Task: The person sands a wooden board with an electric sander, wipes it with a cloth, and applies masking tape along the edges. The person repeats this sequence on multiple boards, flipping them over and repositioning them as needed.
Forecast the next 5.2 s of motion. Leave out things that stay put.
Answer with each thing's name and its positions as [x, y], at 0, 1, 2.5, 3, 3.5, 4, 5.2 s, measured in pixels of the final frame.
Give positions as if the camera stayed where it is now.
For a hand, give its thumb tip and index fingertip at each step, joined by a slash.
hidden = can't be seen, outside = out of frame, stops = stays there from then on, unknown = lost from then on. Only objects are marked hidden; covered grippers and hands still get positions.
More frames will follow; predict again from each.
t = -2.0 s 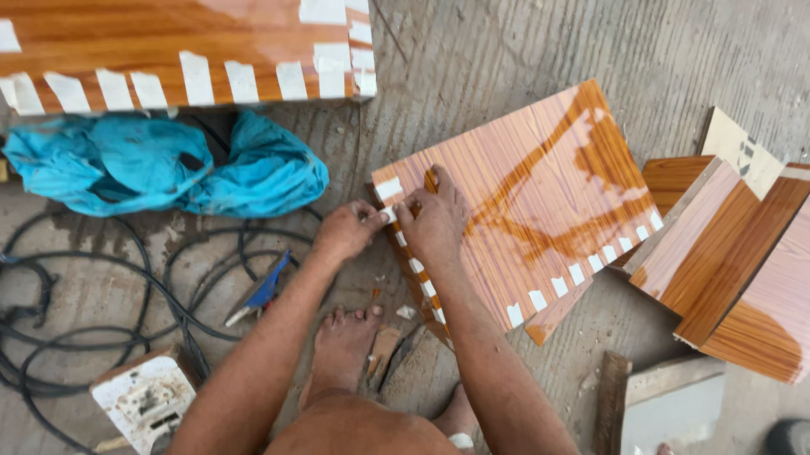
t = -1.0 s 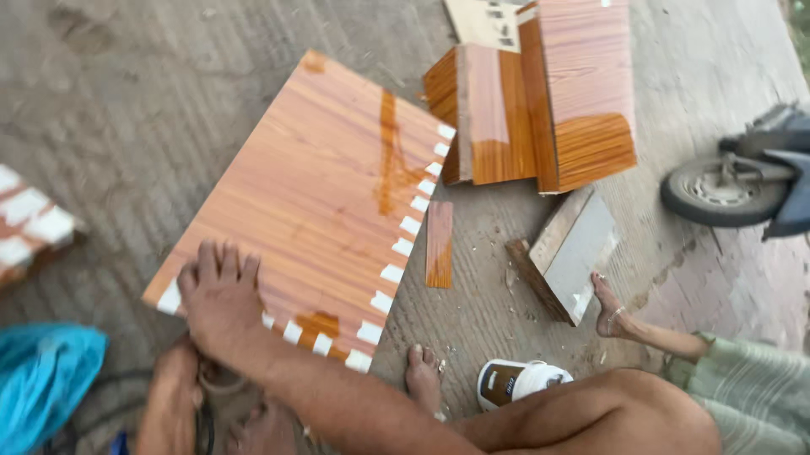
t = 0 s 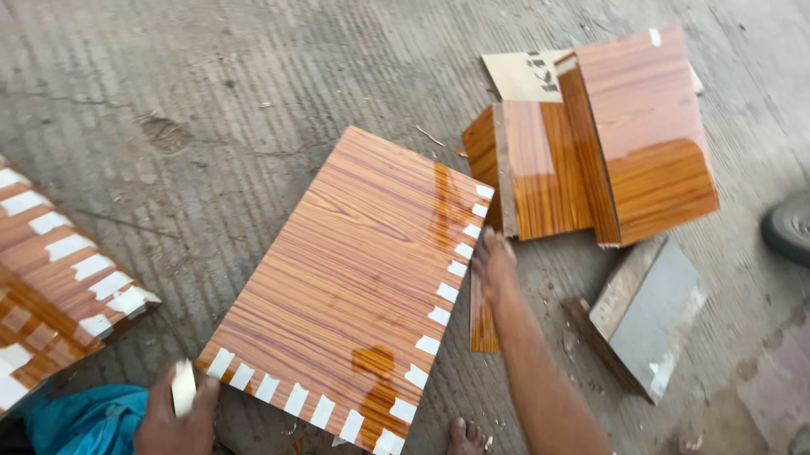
wood-grain laminated box with taped edges: [354, 288] [416, 294] [416, 314] [395, 322] [398, 316] [395, 315] [401, 322]
roll of masking tape: [184, 387] [325, 405] [228, 414] [239, 268] [195, 285] [78, 222] [78, 222]
turquoise cloth: [82, 422] [82, 422] [82, 422] [82, 422] [82, 422] [82, 422] [314, 225]
left hand: [211, 368]/[181, 358] [349, 387]/[321, 373] [305, 409]/[294, 393] [319, 256]/[307, 236] [279, 281]/[255, 260] [164, 421]/[119, 412] [332, 176]/[322, 173]
right hand: [491, 233]/[494, 232] [481, 214]/[490, 209] [553, 283]/[550, 278] [496, 260]/[523, 233] [437, 246]/[437, 217] [367, 297]/[368, 258] [352, 253]/[361, 209]

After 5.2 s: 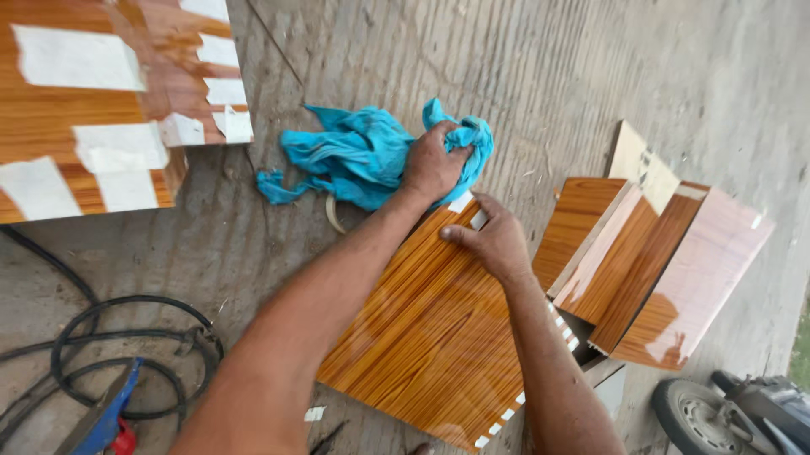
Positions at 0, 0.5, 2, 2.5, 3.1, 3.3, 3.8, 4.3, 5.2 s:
wood-grain laminated box with taped edges: [443, 329] [428, 319] [430, 318] [430, 319] [427, 317] [428, 321] [428, 319] [427, 322] [435, 324]
turquoise cloth: [373, 154] [319, 224] [290, 266] [364, 255] [366, 177] [382, 204] [359, 231] [383, 211] [381, 224]
left hand: [470, 144]/[458, 131] [317, 217]/[311, 178] [297, 255]/[268, 183] [351, 238]/[368, 220] [376, 150]/[373, 123] [437, 192]/[438, 160] [389, 244]/[396, 226] [423, 194]/[438, 177] [418, 203]/[411, 181]
right hand: [442, 234]/[471, 196] [443, 231]/[476, 180] [438, 230]/[475, 183] [441, 232]/[474, 185] [440, 232]/[483, 178] [441, 232]/[485, 180] [440, 232]/[485, 180] [438, 231]/[483, 179] [381, 278]/[431, 226]

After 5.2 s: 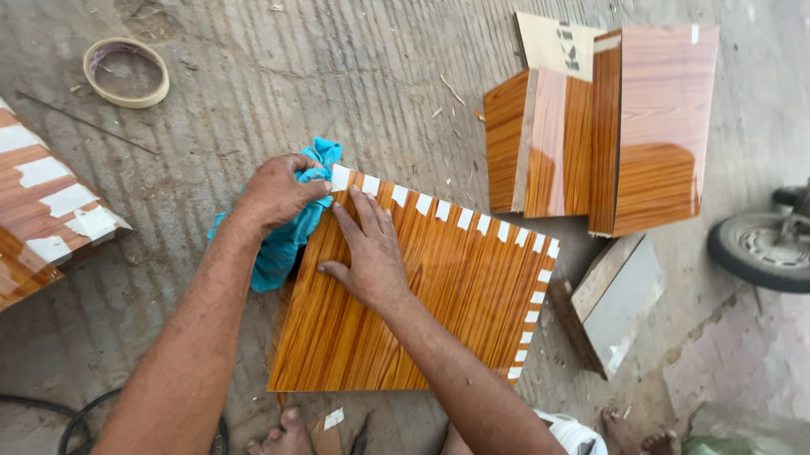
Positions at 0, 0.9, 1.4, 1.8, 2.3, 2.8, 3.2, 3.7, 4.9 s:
wood-grain laminated box with taped edges: [405, 284] [427, 285] stops
turquoise cloth: [285, 225] [226, 307] [215, 338] [184, 369] [189, 352] [188, 357] [265, 233] [251, 260] [205, 369]
left hand: [325, 190]/[314, 174] [274, 326]/[264, 307] [260, 359]/[253, 339] [217, 404]/[213, 375] [136, 367]/[164, 310] [250, 317]/[237, 306] [318, 153]/[313, 144] [319, 193]/[297, 163] [185, 374]/[176, 346]
right hand: [323, 270]/[339, 204] [300, 297]/[325, 213] [285, 375]/[298, 289] stops

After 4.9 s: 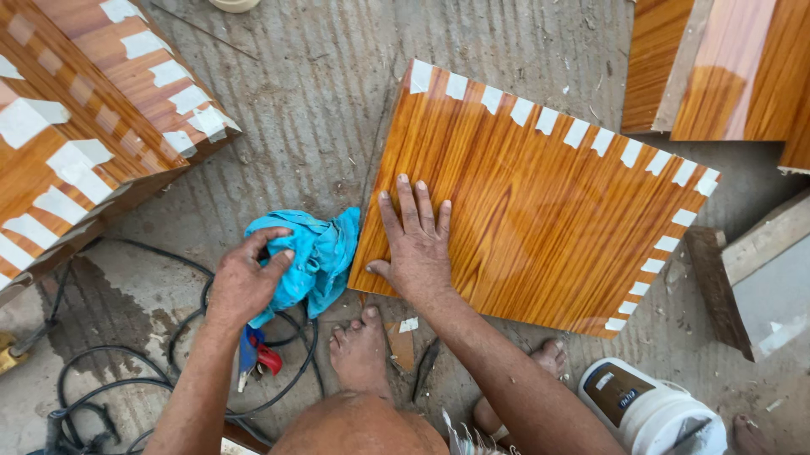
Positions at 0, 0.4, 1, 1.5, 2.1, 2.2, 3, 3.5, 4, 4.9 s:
turquoise cloth: [304, 259] [287, 249] [307, 267] [261, 235] [286, 193] [309, 164] [307, 172] [299, 206] [295, 242] [325, 175]
left hand: [288, 260]/[282, 237] [250, 231]/[246, 213] [218, 294]/[206, 266] [219, 234]/[208, 238] [377, 100]/[368, 90] [399, 69]/[391, 54] [400, 108]/[390, 102] [369, 209]/[359, 202] [348, 277]/[340, 265] [403, 78]/[397, 80]

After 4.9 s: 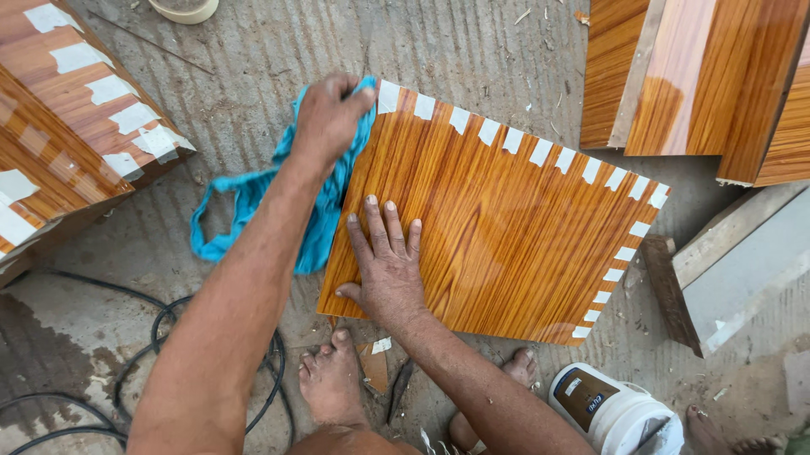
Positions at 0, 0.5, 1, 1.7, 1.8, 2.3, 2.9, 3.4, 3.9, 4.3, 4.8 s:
turquoise cloth: [289, 196] [272, 197] [258, 264] [268, 265] [270, 268] [258, 267] [265, 159] [279, 131] [280, 142] [276, 170] [280, 143]
left hand: [369, 96]/[363, 98] [344, 173]/[338, 165] [312, 285]/[308, 274] [264, 254]/[242, 236] [251, 247]/[231, 227] [259, 309]/[226, 295] [333, 104]/[322, 109] [379, 90]/[366, 57] [355, 157]/[332, 111] [344, 195]/[311, 150] [362, 119]/[329, 71]

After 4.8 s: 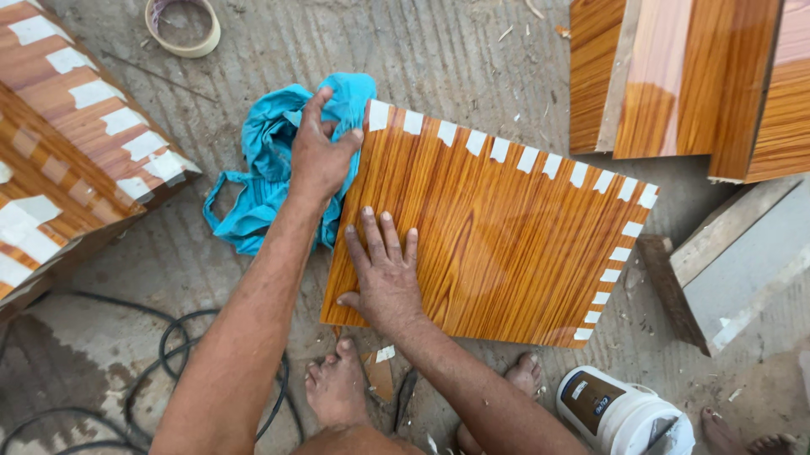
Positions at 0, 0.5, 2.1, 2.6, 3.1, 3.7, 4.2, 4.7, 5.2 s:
turquoise cloth: [281, 162] [271, 205] outside outside stops
teal electric trim router: outside outside outside outside outside outside outside [141, 421] [269, 298]
left hand: [358, 136]/[325, 93] [325, 252]/[306, 210] [258, 18]/outside [269, 349]/[254, 318] unknown
right hand: [342, 306]/[350, 230] [339, 303]/[348, 229] [363, 298]/[348, 256] [373, 281]/[352, 243] [453, 324]/[443, 292] [446, 310]/[443, 279] [417, 307]/[405, 263] [424, 365]/[415, 308] [282, 409]/[260, 305]

